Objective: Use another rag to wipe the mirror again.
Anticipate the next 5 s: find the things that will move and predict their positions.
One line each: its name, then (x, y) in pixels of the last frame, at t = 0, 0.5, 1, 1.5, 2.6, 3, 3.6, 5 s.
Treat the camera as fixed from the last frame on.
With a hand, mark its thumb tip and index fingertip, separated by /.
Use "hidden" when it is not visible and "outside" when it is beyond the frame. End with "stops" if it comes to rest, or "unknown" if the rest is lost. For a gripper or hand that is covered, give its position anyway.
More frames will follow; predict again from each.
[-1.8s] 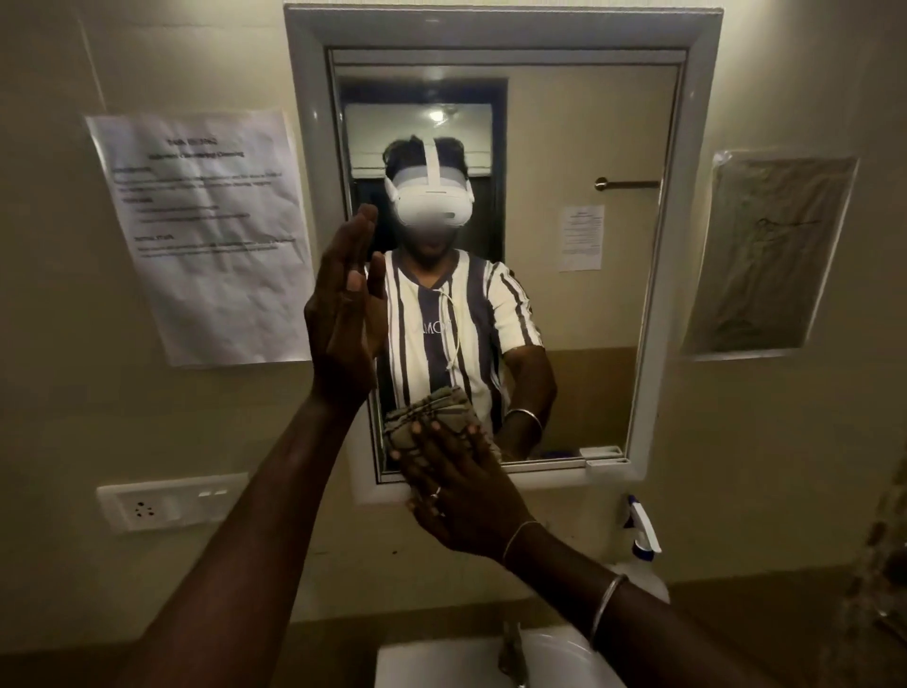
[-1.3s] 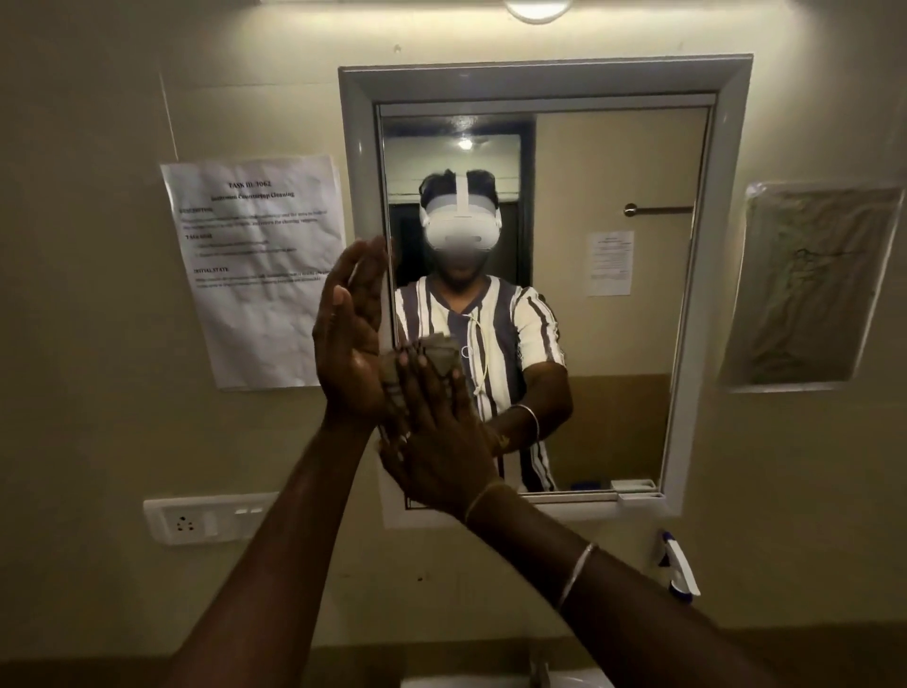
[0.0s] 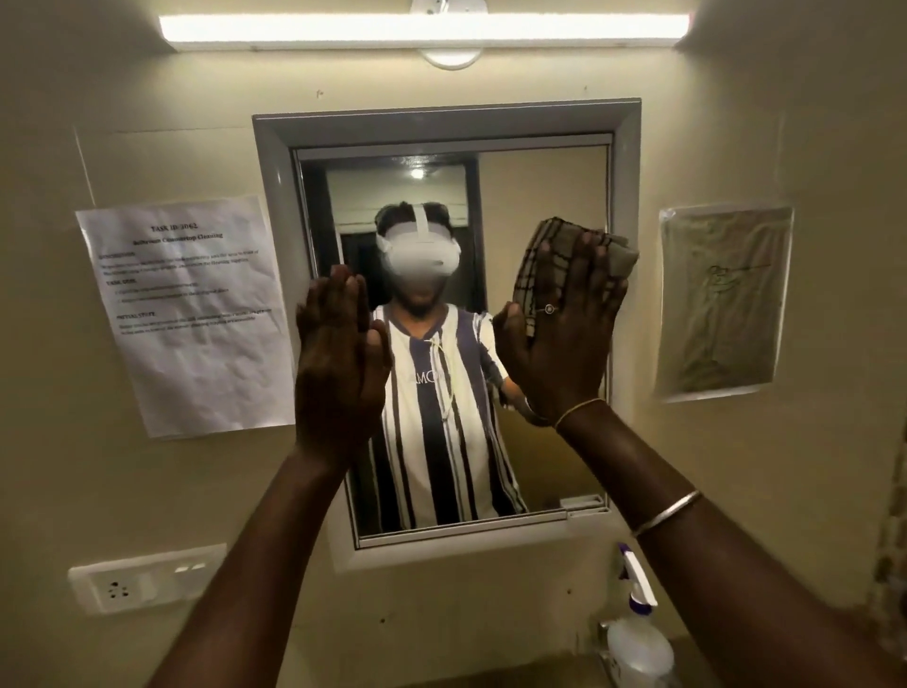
beige checked rag: (572, 267) (411, 316) (546, 336) (482, 373) (547, 439) (412, 479) (483, 485) (292, 219)
left hand: (369, 332)/(345, 280) (360, 364)/(353, 318) (356, 393)/(347, 347) (356, 399)/(346, 352) (358, 401)/(348, 357) (368, 418)/(357, 372) (362, 433)/(354, 385) (260, 311)/(236, 274)
right hand: (518, 302)/(557, 247) (396, 365)/(391, 305) (490, 367)/(530, 316) (451, 424)/(456, 365) (493, 468)/(534, 423) (390, 544)/(372, 493) (446, 542)/(452, 487) (258, 277)/(254, 212)

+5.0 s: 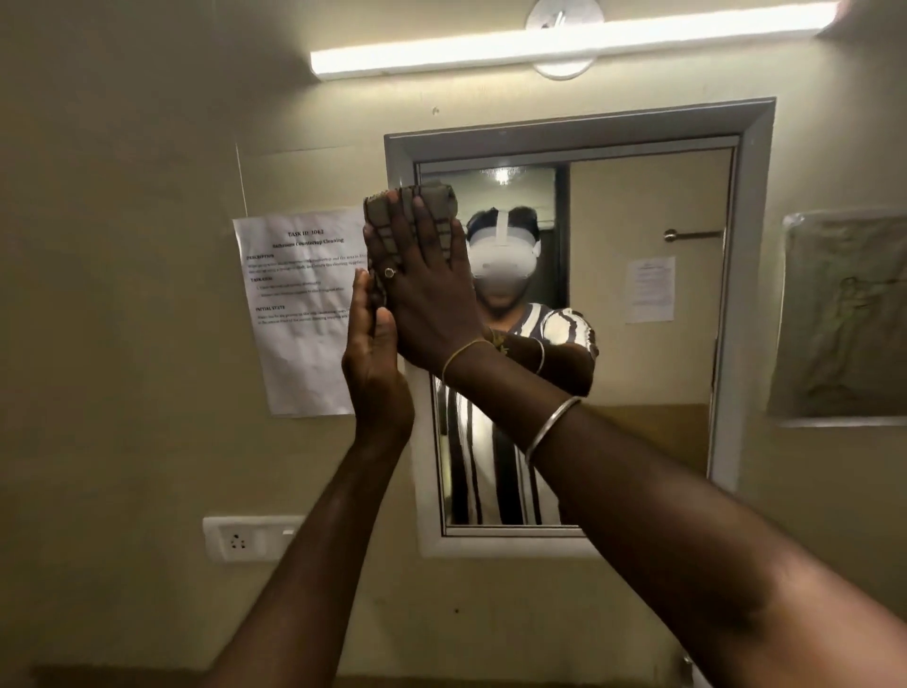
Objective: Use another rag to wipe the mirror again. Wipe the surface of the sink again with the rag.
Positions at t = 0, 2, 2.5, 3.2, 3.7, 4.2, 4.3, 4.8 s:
beige checked rag: (411, 227) (759, 195) (732, 406) (724, 550) (611, 559) (505, 558) (484, 567) (468, 619)
left hand: (384, 308)/(362, 275) (539, 335)/(515, 290) (588, 421)/(565, 373) (568, 486)/(555, 436) (525, 513)/(523, 467) (421, 555)/(437, 524) (401, 577)/(416, 549) (437, 634)/(459, 624)
right hand: (380, 278)/(379, 221) (711, 233)/(773, 157) (700, 439)/(715, 397) (688, 563)/(730, 533) (567, 563)/(609, 529) (464, 601)/(484, 543) (447, 620)/(458, 553) (440, 679)/(442, 617)

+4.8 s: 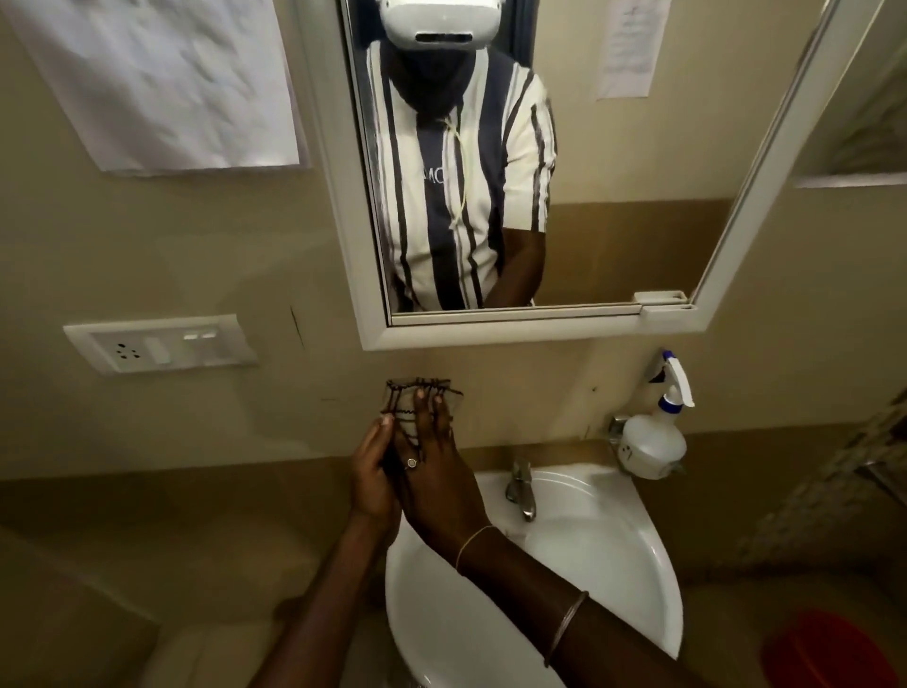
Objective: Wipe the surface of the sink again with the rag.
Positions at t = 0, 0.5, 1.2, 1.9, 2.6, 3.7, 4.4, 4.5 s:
beige checked rag: (422, 409) (475, 482) (470, 476) (518, 480) (520, 494) (484, 486) (400, 500) (402, 503)
left hand: (389, 425)/(412, 413) (457, 487)/(473, 487) (455, 479)/(470, 478) (512, 490)/(522, 493) (502, 498)/(519, 510) (431, 502)/(439, 494) (375, 535)/(375, 517) (377, 539)/(376, 524)
right hand: (395, 461)/(393, 409) (465, 535)/(463, 485) (461, 521)/(459, 474) (512, 525)/(511, 469) (511, 548)/(508, 489) (460, 514)/(479, 475) (379, 531)/(377, 510) (384, 535)/(382, 509)

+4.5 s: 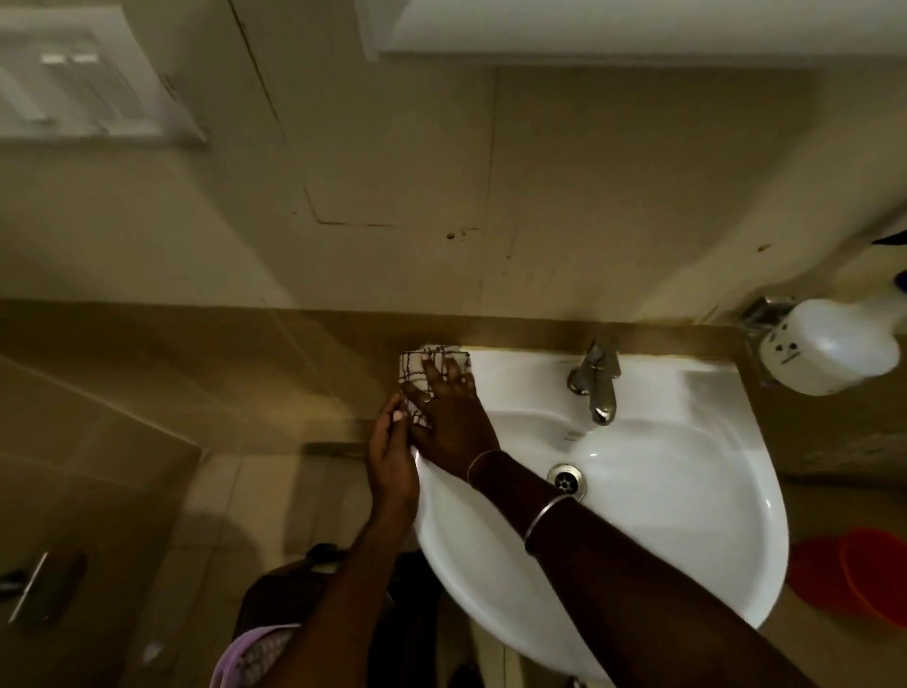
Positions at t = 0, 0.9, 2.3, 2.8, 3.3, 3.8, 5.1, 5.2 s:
beige checked rag: (434, 376) (420, 487) (455, 579) (540, 642) (672, 640) (734, 514) (628, 379) (639, 383)
left hand: (399, 417)/(399, 398) (385, 498)/(396, 480) (418, 557)/(415, 531) (506, 599)/(513, 563) (629, 631)/(627, 624) (724, 557)/(725, 522) (547, 469)/(539, 437) (548, 468)/(541, 436)
right hand: (409, 412)/(407, 380) (402, 541)/(397, 484) (455, 642)/(431, 575) outside/(514, 654) outside/(646, 649) (734, 551)/(716, 528) (602, 412)/(607, 368) (623, 412)/(619, 369)

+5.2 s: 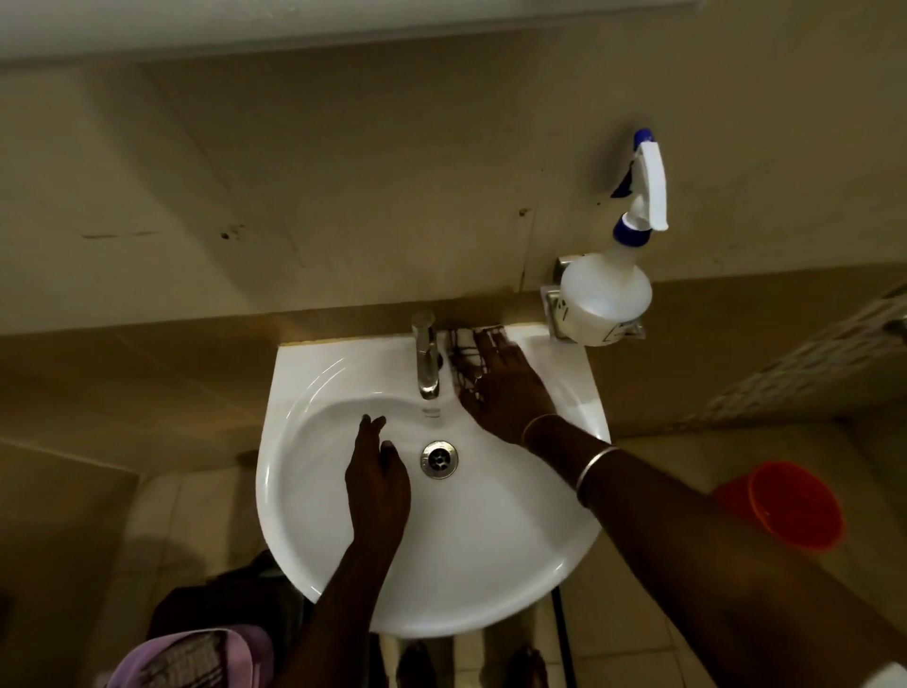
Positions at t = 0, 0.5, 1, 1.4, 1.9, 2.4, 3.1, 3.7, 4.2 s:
beige checked rag: (478, 355) (461, 352) (445, 383) (374, 381) (365, 380) (448, 386) (437, 337) (442, 357) (427, 385)
left hand: (384, 447)/(380, 418) (388, 409)/(383, 371) (350, 420)/(349, 386) (315, 422)/(319, 391) (308, 414)/(311, 385) (356, 402)/(363, 372) (362, 386)/(371, 360) (357, 396)/(368, 369) (337, 411)/(346, 386)
right hand: (463, 384)/(460, 343) (449, 374)/(448, 334) (414, 405)/(447, 365) (355, 413)/(375, 370) (362, 403)/(360, 364) (437, 402)/(449, 385) (444, 311)/(419, 311) (448, 342)/(445, 330) (421, 418)/(406, 371)

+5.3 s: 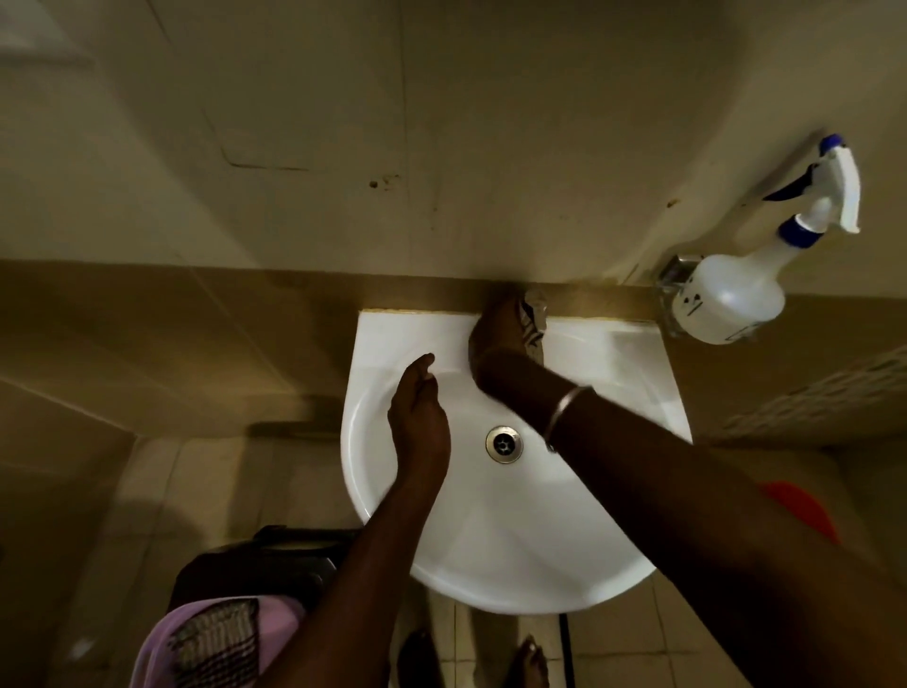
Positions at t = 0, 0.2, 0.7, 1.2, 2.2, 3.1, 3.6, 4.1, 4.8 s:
beige checked rag: (527, 323) (501, 353) (603, 430) (547, 394) (401, 435) (616, 477) (540, 429) (430, 436) (597, 477)
left hand: (423, 377)/(432, 355) (413, 391)/(423, 366) (422, 399)/(431, 377) (399, 397)/(409, 376) (387, 440)/(395, 415) (564, 527)/(543, 509) (539, 512)/(520, 492) (522, 514)/(524, 496) (511, 508)/(522, 504)
right hand: (514, 356)/(524, 339) (501, 372)/(498, 355) (605, 408)/(612, 420) (528, 372)/(542, 365) (372, 479)/(391, 440) (616, 512)/(593, 461) (550, 458)/(524, 422) (433, 468)/(422, 416) (593, 511)/(579, 459)

